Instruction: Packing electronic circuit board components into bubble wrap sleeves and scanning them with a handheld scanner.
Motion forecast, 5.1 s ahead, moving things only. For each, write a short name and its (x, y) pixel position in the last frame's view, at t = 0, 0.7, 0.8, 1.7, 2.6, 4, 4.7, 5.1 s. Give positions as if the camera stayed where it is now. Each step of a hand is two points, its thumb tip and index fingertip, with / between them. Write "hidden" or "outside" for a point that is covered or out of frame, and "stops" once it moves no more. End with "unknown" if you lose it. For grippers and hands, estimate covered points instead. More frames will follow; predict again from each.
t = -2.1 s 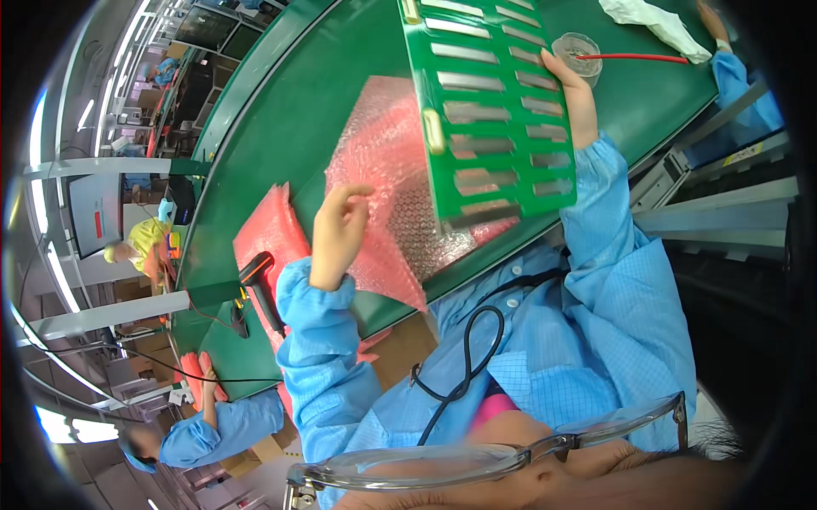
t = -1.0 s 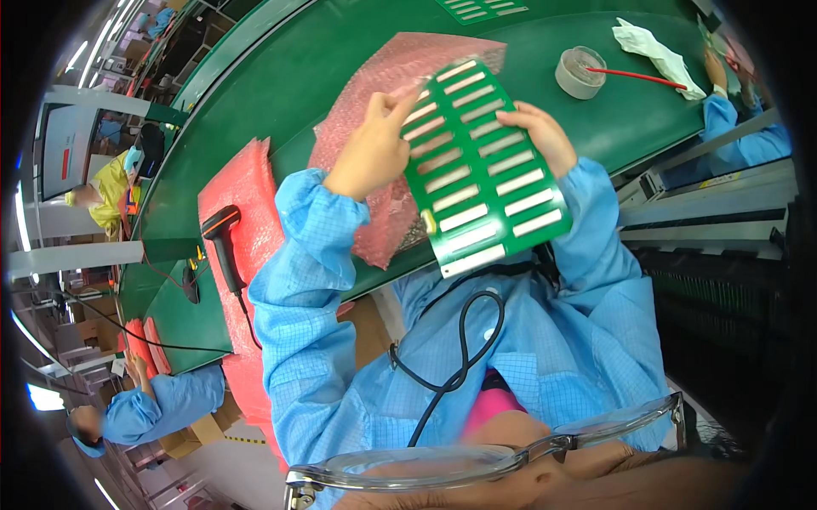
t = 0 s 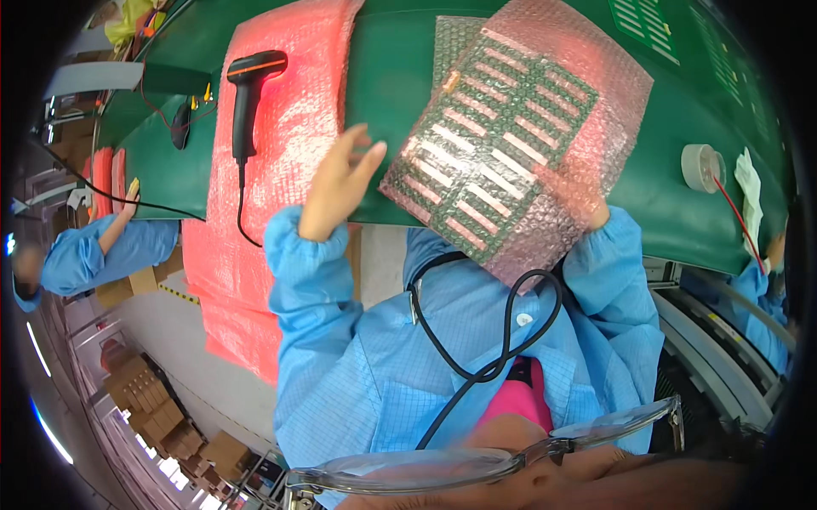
green slotted circuit board: (492, 143) (489, 183) (485, 190) (488, 174) (490, 178) (499, 127) (499, 102) (499, 102)
pink bubble wrap sleeve: (521, 140) (521, 156) (518, 152) (515, 138) (515, 168) (522, 116) (520, 100) (520, 100)
black handheld barcode scanner: (248, 96) (248, 96) (248, 96) (248, 96) (248, 96) (248, 96) (246, 94) (258, 19)
left hand: (383, 148)/(371, 127) (430, 157)/(419, 151) (421, 88)/(404, 85) (431, 93)/(439, 86) (437, 152)/(424, 106) (451, 75)/(436, 56) (242, 140)/(213, 131) (241, 75)/(220, 62)
right hand: (534, 167)/(530, 137) (564, 198)/(560, 183) (592, 158)/(586, 148) (593, 111)/(588, 103) (591, 163)/(583, 144) unknown

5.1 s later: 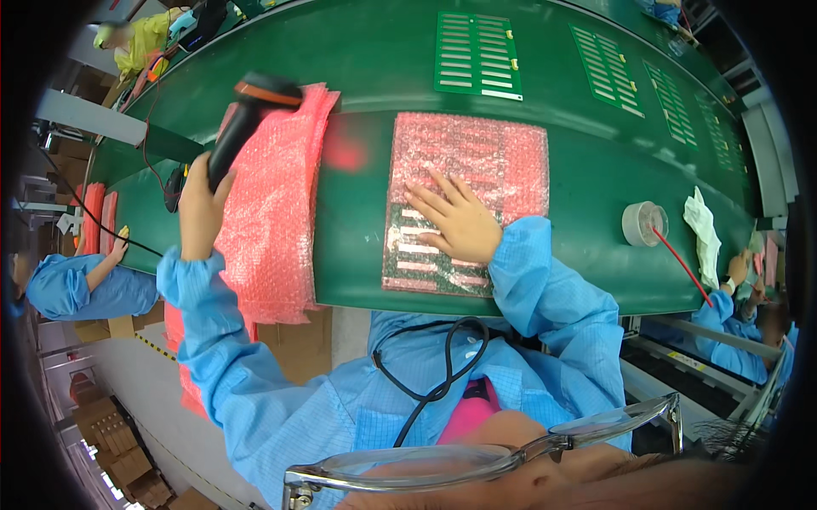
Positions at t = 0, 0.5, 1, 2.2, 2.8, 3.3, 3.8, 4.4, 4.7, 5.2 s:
green slotted circuit board: (477, 54) (477, 54) (477, 54) (477, 54) (477, 54) (395, 57) (469, 35) (589, 201) (535, 258) (453, 220)
pink bubble wrap sleeve: hidden hidden (238, 149) (262, 218) (327, 223) (351, 176) (346, 154) (440, 186) (444, 204) (457, 227)
black handheld barcode scanner: (248, 117) (430, 16) (386, 15) (175, 198) (221, 189) stops
left hand: (232, 171)/(216, 154) (416, 37)/(402, 27) (364, 39)/(350, 28) (173, 240)/(159, 234) (240, 226)/(211, 210) (343, 245)/(341, 221) (349, 213)/(337, 195) (457, 161)/(451, 152) (456, 170)/(457, 166) (506, 198)/(503, 173)
right hand: (423, 238)/(413, 194) (425, 245)/(414, 203) (425, 247)/(412, 205) (280, 161)/(295, 159) (442, 85)/(459, 96) (417, 66)/(429, 69) (487, 12)/(488, 15) (622, 251)/(624, 233) (580, 263)/(576, 246) (481, 224)/(485, 197)

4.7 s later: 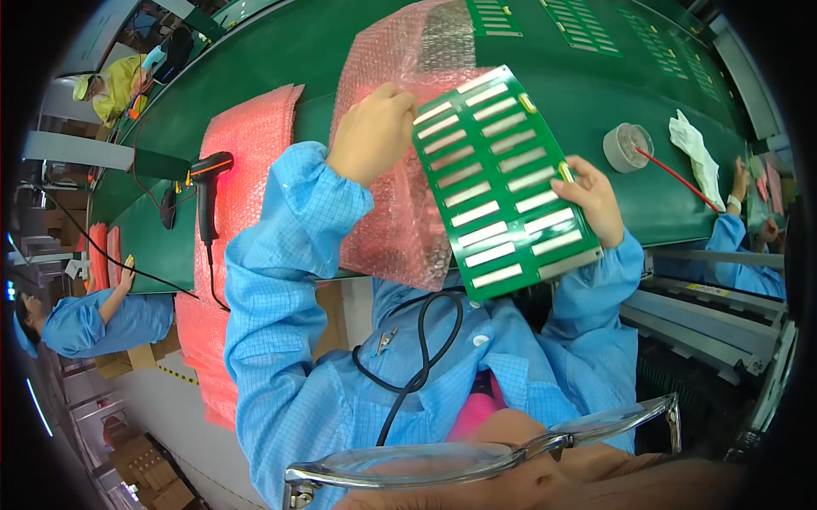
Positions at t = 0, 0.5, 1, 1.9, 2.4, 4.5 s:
green slotted circuit board: (503, 182) (415, 156) (392, 191) (399, 236) (400, 238) (431, 136)
pink bubble wrap sleeve: (398, 147) (416, 166) (406, 177) (375, 199) (384, 203) (418, 152)
left hand: (403, 113)/(405, 110) (457, 128)/(452, 108) (347, 130)/(342, 106) (315, 182)/(317, 169) (320, 183)/(324, 169) (371, 159)/(383, 142)
right hand: (557, 184)/(550, 169) (445, 164)/(445, 139) (421, 245)/(413, 207) (474, 140)/(471, 132) (436, 146)/(433, 133) (495, 139)/(489, 133)

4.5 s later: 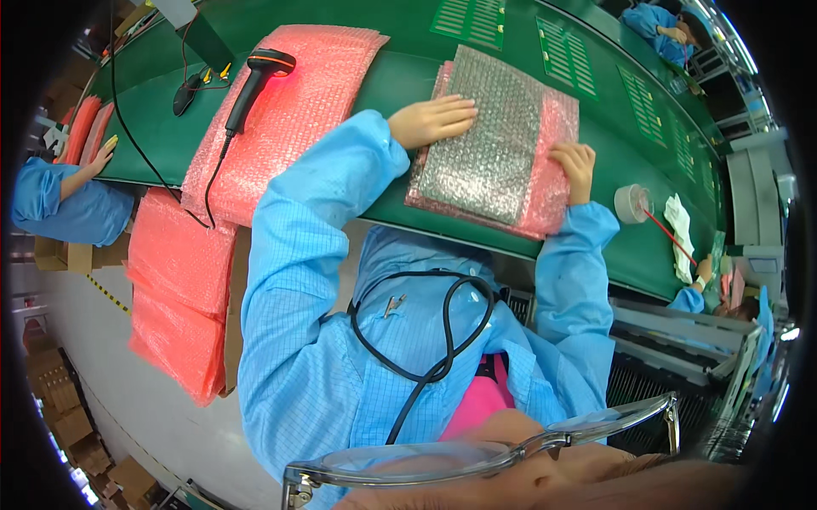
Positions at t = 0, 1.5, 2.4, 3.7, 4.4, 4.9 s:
green slotted circuit board: (479, 138) (472, 149) (447, 167) hidden hidden hidden
pink bubble wrap sleeve: (498, 143) (491, 153) (471, 167) hidden hidden hidden
stack of bubble-wrapped boards: (485, 159) (493, 150) (473, 168) (79, 213) (124, 161) (111, 113)
left hand: (451, 129)/(472, 120) (429, 65)/(435, 64) (415, 185)/(409, 160) (101, 256)/(97, 251) (127, 162)/(134, 157) (205, 111)/(193, 97)
right hand: (557, 161)/(554, 155) (556, 164)/(562, 153) (534, 202)/(530, 181) (387, 223)/(356, 189) (388, 229)/(353, 185) (335, 88)/(349, 82)

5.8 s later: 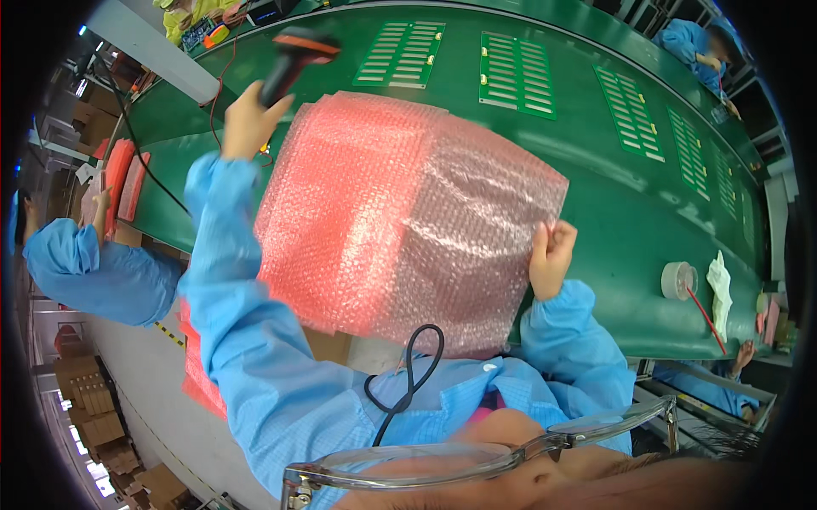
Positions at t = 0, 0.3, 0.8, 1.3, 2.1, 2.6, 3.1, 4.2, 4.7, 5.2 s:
black handheld barcode scanner: (291, 64) (387, 25) (400, 20) (471, 22) (580, 56) (657, 97) (646, 84) (307, 154) stops
green slotted circuit board: (629, 112) (629, 112) (629, 112) (629, 112) (629, 112) (629, 112) (629, 112) (566, 83) (616, 184) (582, 283)
pink bubble wrap sleeve: (453, 229) (471, 213) (473, 209) (475, 210) (513, 218) hidden hidden (483, 222) (464, 211) (501, 224)
left hand: (290, 97)/(273, 94) (386, 46)/(371, 40) (403, 41)/(386, 42) (467, 41)/(451, 33) (574, 71)/(561, 57) (647, 110)/(640, 97) (638, 94)/(632, 79) (386, 186)/(360, 152) (494, 275)/(504, 262) (516, 242)/(511, 220)
right hand: (541, 227)/(549, 228) (530, 248)/(540, 250) (522, 250)/(534, 251) (514, 254)/(523, 253) (514, 255)/(520, 248) (515, 248)/(520, 234) (504, 252)/(501, 240) (578, 109)/(583, 112) (680, 151)/(677, 145) (591, 209)/(603, 183)

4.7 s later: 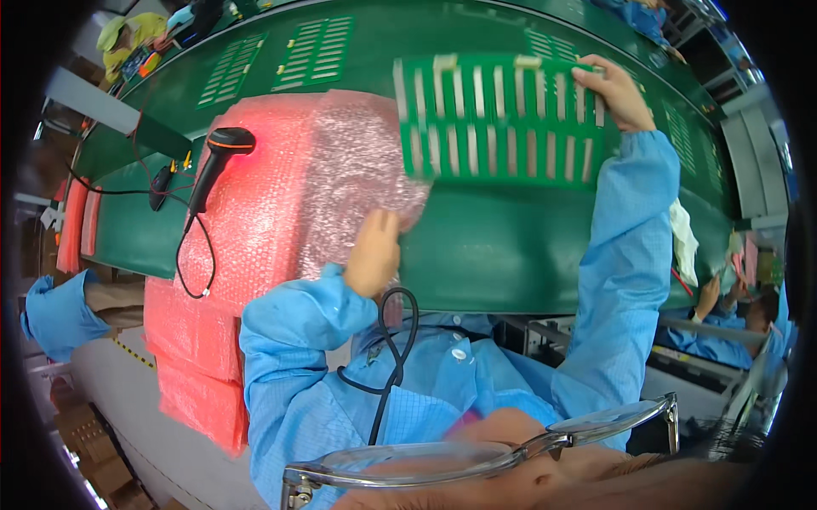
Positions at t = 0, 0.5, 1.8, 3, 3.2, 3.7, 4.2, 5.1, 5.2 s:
green slotted circuit board: (502, 121) (491, 232) (513, 235) (410, 227) (402, 232) (391, 238) (388, 243) (406, 249) (411, 243)
pink bubble wrap sleeve: (357, 185) (390, 189) (419, 183) (420, 218) (416, 223) (415, 226) (415, 226) (427, 225) (432, 216)
left hand: (394, 241)/(401, 226) (401, 202)/(390, 181) (422, 223)/(458, 172) (328, 306)/(338, 313) (352, 305)/(368, 309) (350, 305)/(369, 310) (347, 308)/(367, 316) (370, 145)/(367, 147) (390, 155)/(397, 159)
right hand: (577, 73)/(574, 69) (494, 158)/(502, 129) (552, 211)/(541, 198) (449, 231)/(464, 226) (451, 228)/(470, 220) (441, 249)/(442, 231) (443, 259)/(443, 250) (489, 152)/(480, 151) (498, 156)/(486, 150)

